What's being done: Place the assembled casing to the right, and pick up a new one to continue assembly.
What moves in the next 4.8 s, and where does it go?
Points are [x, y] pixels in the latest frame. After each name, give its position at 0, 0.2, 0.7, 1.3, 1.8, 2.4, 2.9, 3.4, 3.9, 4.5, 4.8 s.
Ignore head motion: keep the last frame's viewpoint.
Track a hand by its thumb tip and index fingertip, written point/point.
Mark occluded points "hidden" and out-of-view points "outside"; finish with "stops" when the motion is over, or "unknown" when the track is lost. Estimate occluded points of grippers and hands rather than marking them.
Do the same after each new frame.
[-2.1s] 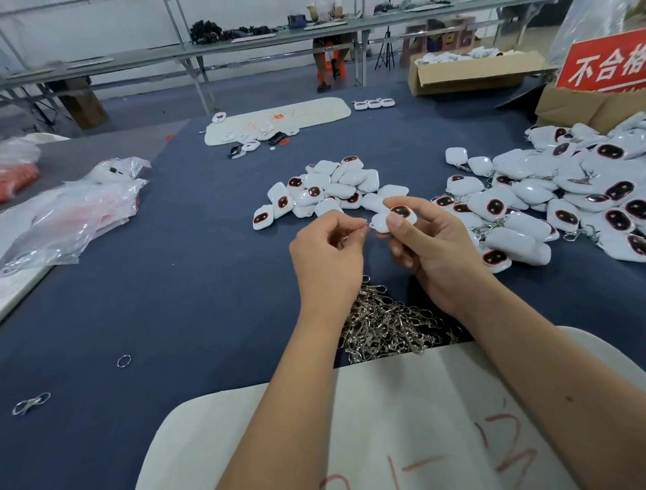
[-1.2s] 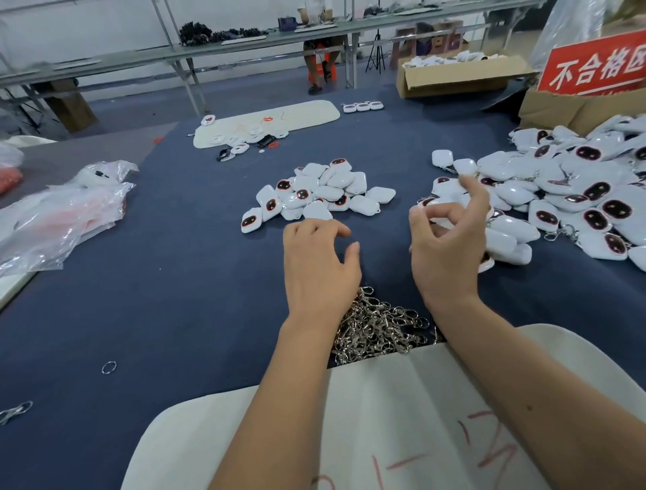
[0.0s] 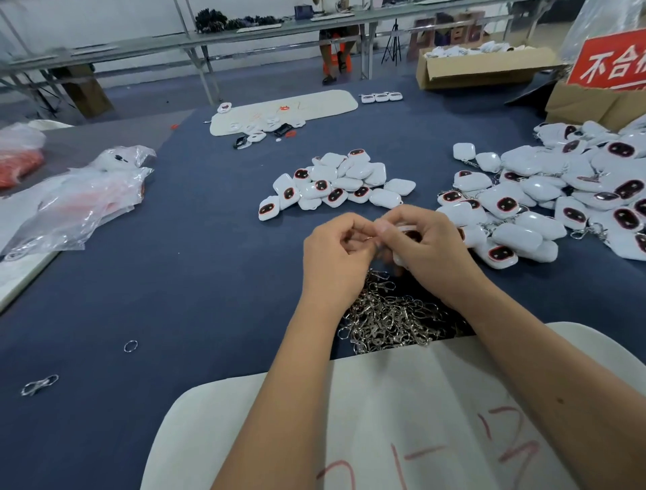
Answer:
white remote casing: [408, 240] [411, 237] [419, 231] [415, 229] [416, 228] [415, 229] [413, 230] [415, 228] [417, 208] [405, 220] [406, 220]
metal keyring buckle: [374, 240] [378, 241] [381, 235] [379, 237] [381, 237] [381, 238] [378, 239] [378, 235] [384, 245] [387, 250] [390, 253]
left hand: [377, 243]/[380, 239] [371, 247]/[374, 236] [373, 241]/[371, 236] [373, 237]/[375, 233] [366, 232]/[376, 236] [364, 233]/[376, 237] [366, 228]/[374, 235] [359, 225]/[371, 236] [368, 238]/[377, 246] stops
right hand: [380, 223]/[379, 239] [380, 226]/[383, 238] [389, 216]/[391, 226] [382, 227]/[379, 233] [385, 227]/[382, 231] [385, 228]/[380, 230] [385, 228]/[378, 232] [390, 221]/[383, 229] [407, 213]/[406, 201] [392, 215]/[398, 212] [394, 214]/[401, 213]

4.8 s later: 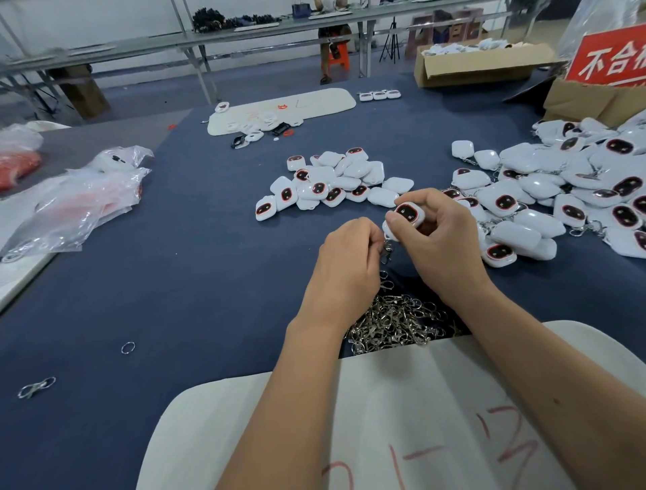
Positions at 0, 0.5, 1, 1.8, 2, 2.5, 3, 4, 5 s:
metal keyring buckle: [388, 252] [387, 252] [389, 236] [372, 239] [373, 214] [368, 220] [368, 242] [369, 225] [377, 228]
left hand: [368, 241]/[377, 250] [365, 242]/[375, 251] [379, 231]/[384, 226] [363, 232]/[372, 228] [376, 225]/[371, 218] [360, 224]/[364, 222] [353, 242]/[364, 247] [365, 229]/[370, 227] [376, 222]/[369, 215]
right hand: [392, 213]/[398, 212] [391, 216]/[399, 215] [400, 207]/[412, 213] [386, 211]/[389, 210] [400, 204]/[396, 201] [389, 209]/[390, 212] [372, 225]/[389, 217] [397, 203]/[394, 205] [406, 196]/[392, 202]

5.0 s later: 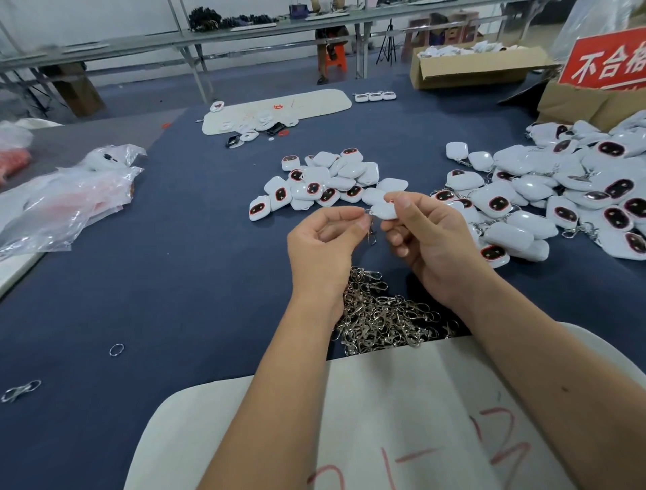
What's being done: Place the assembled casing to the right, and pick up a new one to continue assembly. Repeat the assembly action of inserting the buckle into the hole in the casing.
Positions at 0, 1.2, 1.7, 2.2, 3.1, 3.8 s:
white remote casing: [389, 209] [473, 214] stops
white remote casing: [374, 196] [386, 199] [358, 236] [361, 245] [376, 265] [392, 272]
metal keyring buckle: hidden hidden hidden [362, 278] [346, 266] [357, 242]
left hand: [369, 223]/[362, 215] [376, 220]/[392, 189] [356, 250]/[354, 247] [371, 277]/[351, 270] [346, 265]/[341, 259] [350, 234]/[356, 239]
right hand: [399, 196]/[385, 203] [413, 205]/[422, 191] [369, 247]/[359, 220] [375, 249]/[346, 227] [350, 254]/[367, 258] [361, 244]/[361, 237]

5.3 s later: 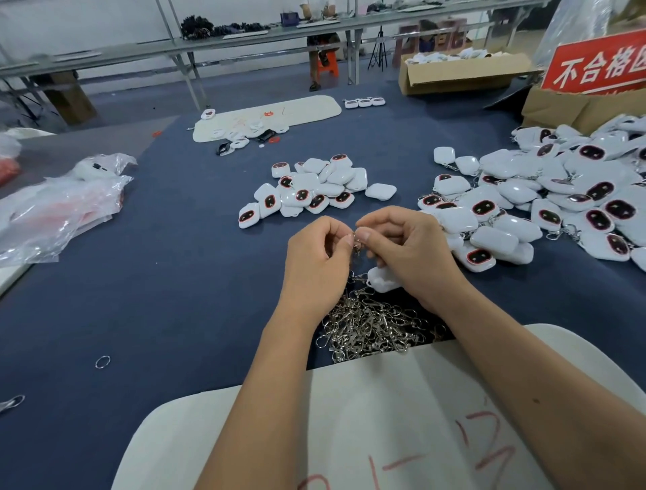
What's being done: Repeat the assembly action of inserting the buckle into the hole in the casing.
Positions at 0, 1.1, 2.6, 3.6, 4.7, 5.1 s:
white remote casing: [384, 278] [384, 278] hidden [389, 244] [387, 239] [389, 238]
right hand: [358, 233]/[358, 232] [366, 243]/[356, 245] [365, 226]/[388, 263] [368, 242]/[361, 247] stops

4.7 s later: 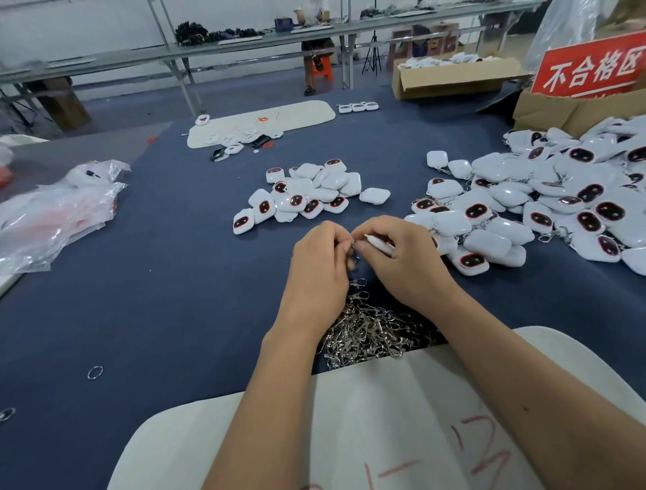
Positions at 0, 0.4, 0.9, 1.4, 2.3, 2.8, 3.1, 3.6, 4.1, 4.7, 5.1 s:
white remote casing: [381, 245] [383, 243] [381, 245] [383, 241] [393, 236] [392, 237] [385, 244] [385, 244] [393, 236] [384, 244] [385, 242]
left hand: [336, 243]/[349, 251] [336, 241]/[351, 250] [334, 243]/[348, 253] [334, 242]/[347, 249] [348, 241]/[355, 242] [346, 242]/[355, 242] [342, 244]/[352, 249] [343, 245]/[353, 252] [350, 240]/[359, 242] [341, 241]/[353, 244] [343, 241]/[353, 245]
right hand: [362, 245]/[353, 245] [361, 244]/[355, 247] [361, 243]/[356, 246] [363, 238]/[352, 228] [365, 231]/[361, 240] [366, 232]/[361, 245] [359, 241]/[355, 253] [363, 241]/[356, 245] [368, 236]/[363, 242] [359, 240]/[357, 250] [362, 239]/[358, 240]

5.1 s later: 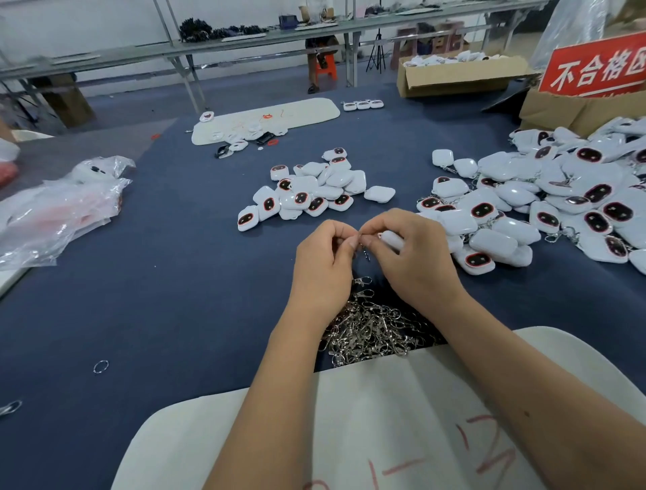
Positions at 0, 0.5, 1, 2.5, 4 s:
white remote casing: [391, 240] [399, 232] [395, 235] [399, 234] [389, 222]
right hand: [368, 237]/[363, 238] [369, 231]/[365, 238] [369, 234]/[363, 236] [368, 229]/[362, 237] [378, 224]/[385, 208]

